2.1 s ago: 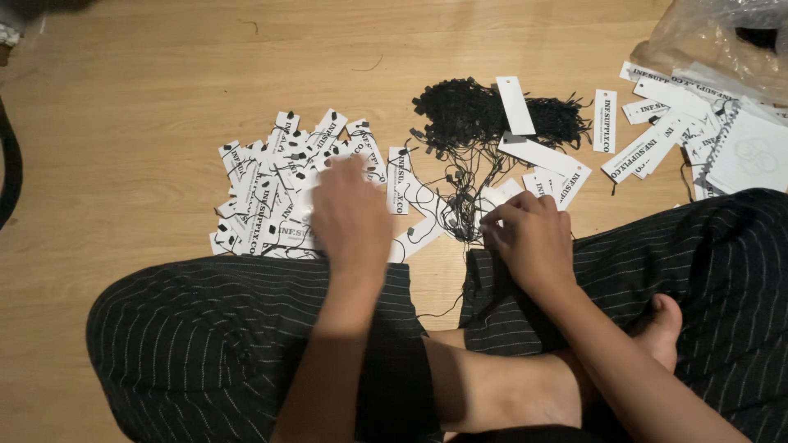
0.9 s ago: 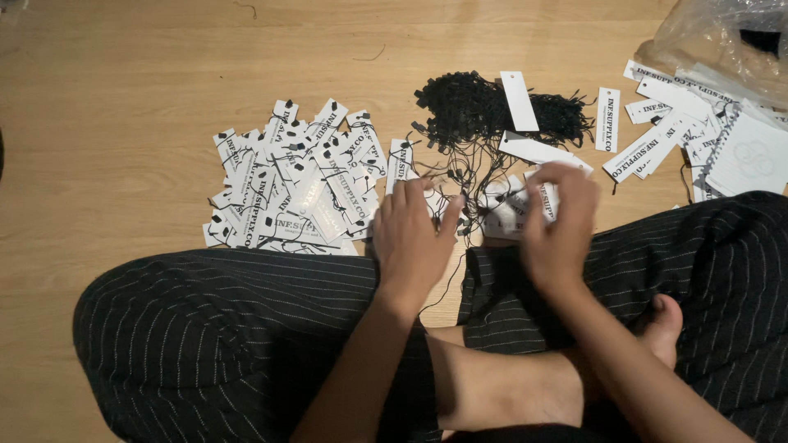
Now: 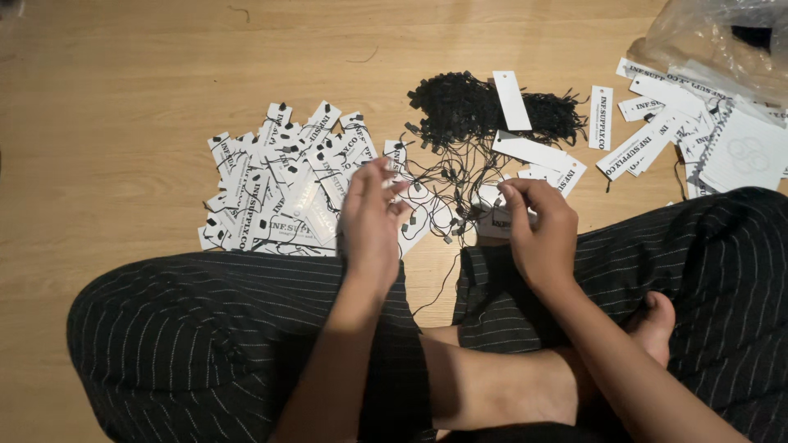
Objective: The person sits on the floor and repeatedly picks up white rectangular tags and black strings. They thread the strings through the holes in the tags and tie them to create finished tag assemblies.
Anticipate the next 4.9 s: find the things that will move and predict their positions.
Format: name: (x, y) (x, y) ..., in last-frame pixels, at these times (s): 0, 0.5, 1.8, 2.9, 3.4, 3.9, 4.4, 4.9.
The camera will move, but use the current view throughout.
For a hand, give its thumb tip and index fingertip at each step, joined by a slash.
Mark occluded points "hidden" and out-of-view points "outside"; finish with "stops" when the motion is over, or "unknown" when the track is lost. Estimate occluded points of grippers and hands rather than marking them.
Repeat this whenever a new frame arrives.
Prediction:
white printed hang tag: (496, 217) (520, 209) (477, 230) (487, 236) (482, 198) (445, 140) (489, 225) (469, 169)
black string with plastic lock: (449, 185) (437, 191) (465, 222) (454, 219) (473, 189) (445, 188) (484, 199) (443, 207)
left hand: (367, 170)/(391, 162) (416, 177)/(438, 181) (462, 212)/(475, 216) (472, 217)/(459, 202) (422, 168)/(423, 173) (403, 167)/(407, 174) (450, 212)/(454, 196) (434, 194)/(432, 184)
right hand: (508, 188)/(501, 190) (497, 219)/(518, 206) (482, 222)/(458, 200) (475, 211)/(466, 212) (552, 181)/(536, 181) (479, 208)/(478, 197) (523, 176)/(523, 180) (456, 237)/(456, 231)

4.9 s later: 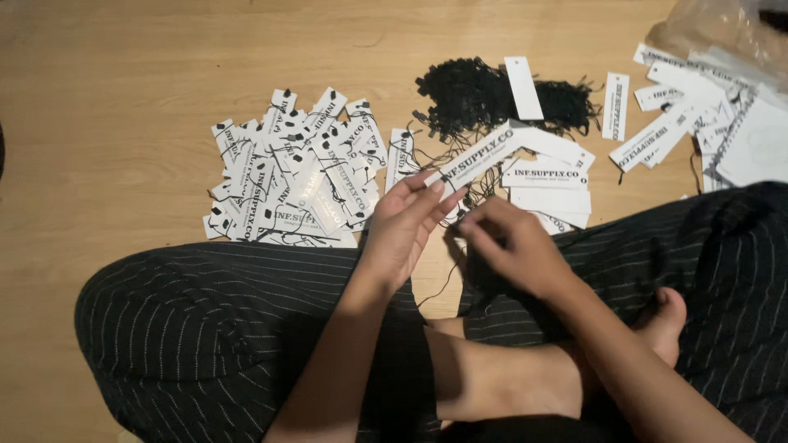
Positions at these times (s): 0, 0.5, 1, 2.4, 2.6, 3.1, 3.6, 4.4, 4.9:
white printed hang tag: (478, 160) (464, 219) (479, 254) (456, 238) (452, 244) (390, 201) (327, 193) stops
black string with plastic lock: (451, 199) (454, 225) (440, 247) (443, 244) (441, 246) (382, 201) hidden hidden hidden
black string with plastic lock: hidden hidden hidden hidden hidden (473, 233) (461, 240) (471, 217) (453, 190)
left hand: (441, 186)/(440, 175) (441, 228)/(436, 211) (416, 262)/(432, 238) (456, 261)/(440, 224) (443, 257)/(438, 224) (373, 212)/(348, 178) (315, 187)/(282, 153) (469, 217)/(470, 214) (401, 176)/(419, 201)
right hand: (463, 230)/(463, 223) (479, 224)/(473, 210) (471, 243)/(463, 227) (464, 247)/(461, 244) (463, 247)/(457, 243) (493, 232)/(500, 224) (469, 239)/(472, 233) (473, 222)/(476, 211) (507, 194)/(507, 195)

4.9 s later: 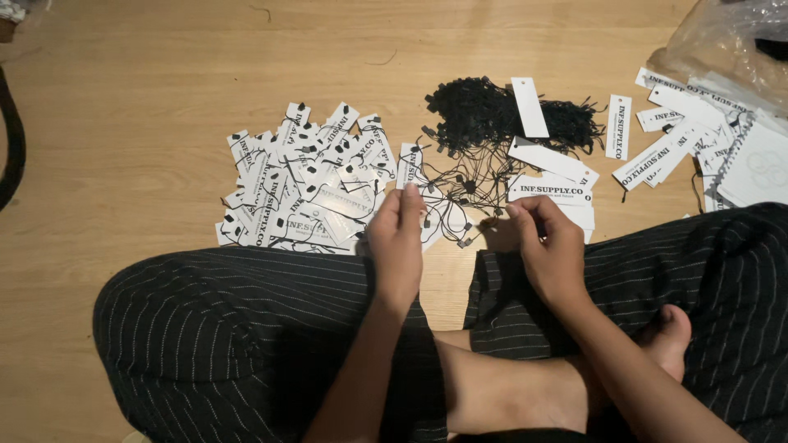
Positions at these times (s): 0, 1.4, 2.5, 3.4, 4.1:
black string with plastic lock: (461, 203) (474, 229) (471, 217) (442, 197) (475, 233)
left hand: (411, 189)/(427, 213) (464, 219)/(436, 195) (470, 217)/(487, 193) (359, 196)/(380, 188) (484, 222)/(474, 240)
right hand: (513, 208)/(512, 209) (477, 232)/(478, 221) (466, 252)/(485, 204) (498, 210)/(494, 204) (490, 235)/(494, 226)

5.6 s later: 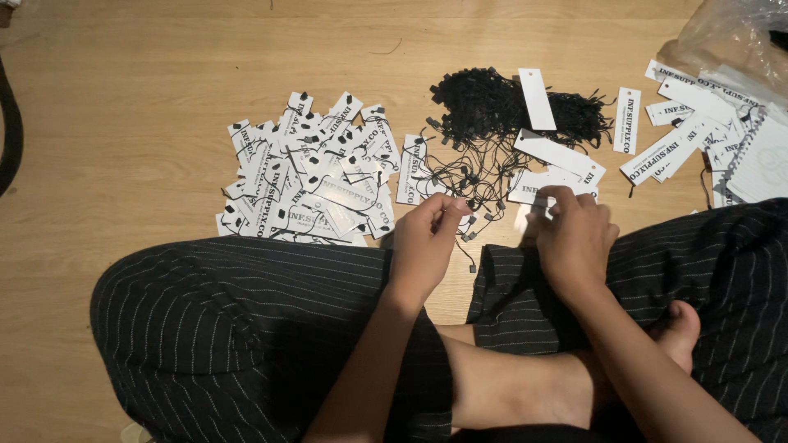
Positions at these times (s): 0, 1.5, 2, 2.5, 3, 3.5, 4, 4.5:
white printed hang tag: (539, 217) (493, 226) (486, 228) (494, 236) (504, 242) (487, 250) (520, 245) (521, 247)
black string with plastic lock: (461, 217) (476, 217) (472, 217) (478, 220) (471, 226) (465, 217) (480, 221) (484, 219)
white printed hang tag: (542, 221) hidden hidden hidden hidden (505, 243) (527, 246) (530, 246)
left hand: (461, 204)/(468, 217) (471, 208)/(470, 224) (468, 205)/(458, 219) (476, 216)/(468, 236) (483, 220)/(471, 217) (485, 213)/(486, 206) (507, 226)/(505, 231) (506, 219)/(506, 223)
right hand: (534, 217)/(545, 196) (482, 209)/(489, 208) (475, 217)/(471, 201) (492, 220)/(479, 202) (498, 228)/(489, 210) (495, 216)/(495, 206) (499, 207)/(496, 213) (504, 209)/(496, 214)

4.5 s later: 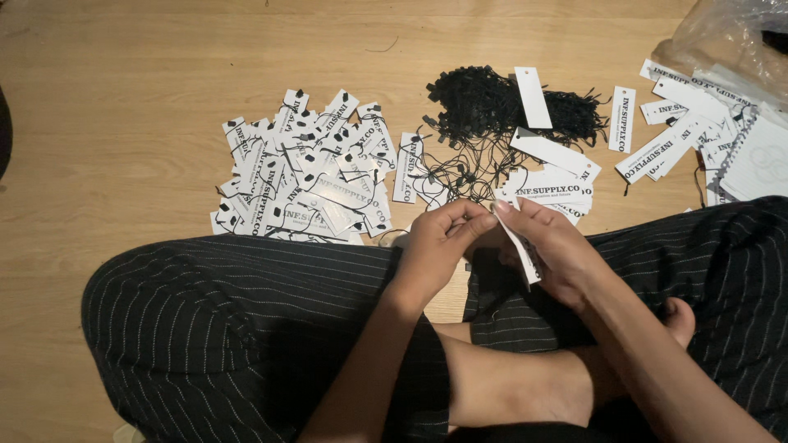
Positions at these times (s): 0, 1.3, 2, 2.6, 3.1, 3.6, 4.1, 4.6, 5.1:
white printed hang tag: (517, 245) (480, 243) (422, 203) (489, 241) (468, 206) (445, 210) (474, 252) (497, 238) (483, 243)
black string with plastic lock: (480, 218) (472, 208) (411, 175) (465, 199) (490, 192) (494, 196) (457, 209) (486, 215) (482, 208)
white printed hang tag: (526, 245) (510, 233) (611, 211) (564, 206) (502, 200) stops
left hand: (502, 217)/(501, 222) (480, 197)/(480, 213) (393, 167)/(417, 168) (464, 207)/(471, 201) (430, 178)/(445, 176) (416, 178)/(428, 162) (473, 204)/(478, 194) (487, 232)/(487, 205) (491, 210)/(487, 216)
right hand: (500, 208)/(492, 213) (480, 205)/(480, 212) (627, 176)/(623, 187) (478, 203)/(476, 188) (546, 182)/(543, 182) (544, 193)/(538, 194) (457, 211)/(455, 193) (489, 198)/(496, 184) (488, 202)/(494, 189)

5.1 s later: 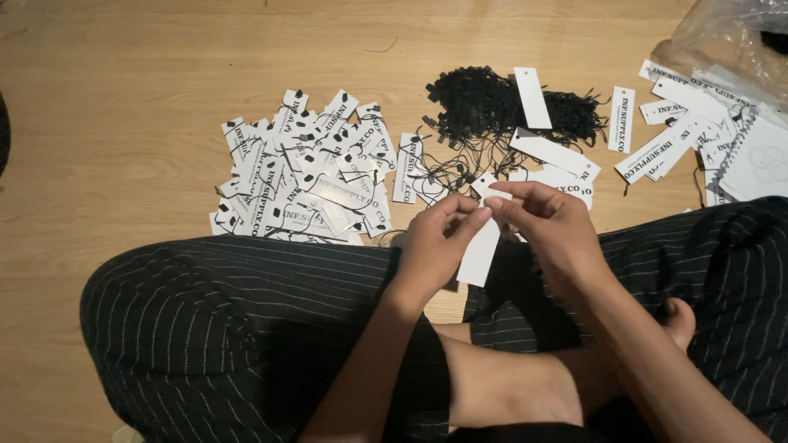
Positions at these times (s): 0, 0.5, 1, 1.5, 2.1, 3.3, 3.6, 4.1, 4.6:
white printed hang tag: (483, 242) (476, 251) (439, 217) (448, 214) (461, 206) (457, 206) (498, 243) (474, 204) (451, 196)
black string with plastic lock: (481, 208) (488, 212) (449, 195) (464, 231) (473, 231) (467, 231) (483, 223) (479, 206) (464, 224)
left hand: (490, 209)/(487, 215) (492, 216)/(486, 220) (433, 184)/(441, 185) (456, 218)/(452, 192) (457, 211)/(463, 201) (463, 215)/(443, 210) (490, 245)/(498, 231) (458, 197)/(453, 202) (434, 189)/(429, 192)
right hand: (487, 202)/(493, 189) (493, 211)/(491, 212) (625, 159)/(619, 169) (471, 280)/(470, 278) (493, 252)/(490, 258) (473, 247)/(470, 255) (491, 217)/(494, 215) (498, 204)/(493, 215) (467, 241)/(475, 241)

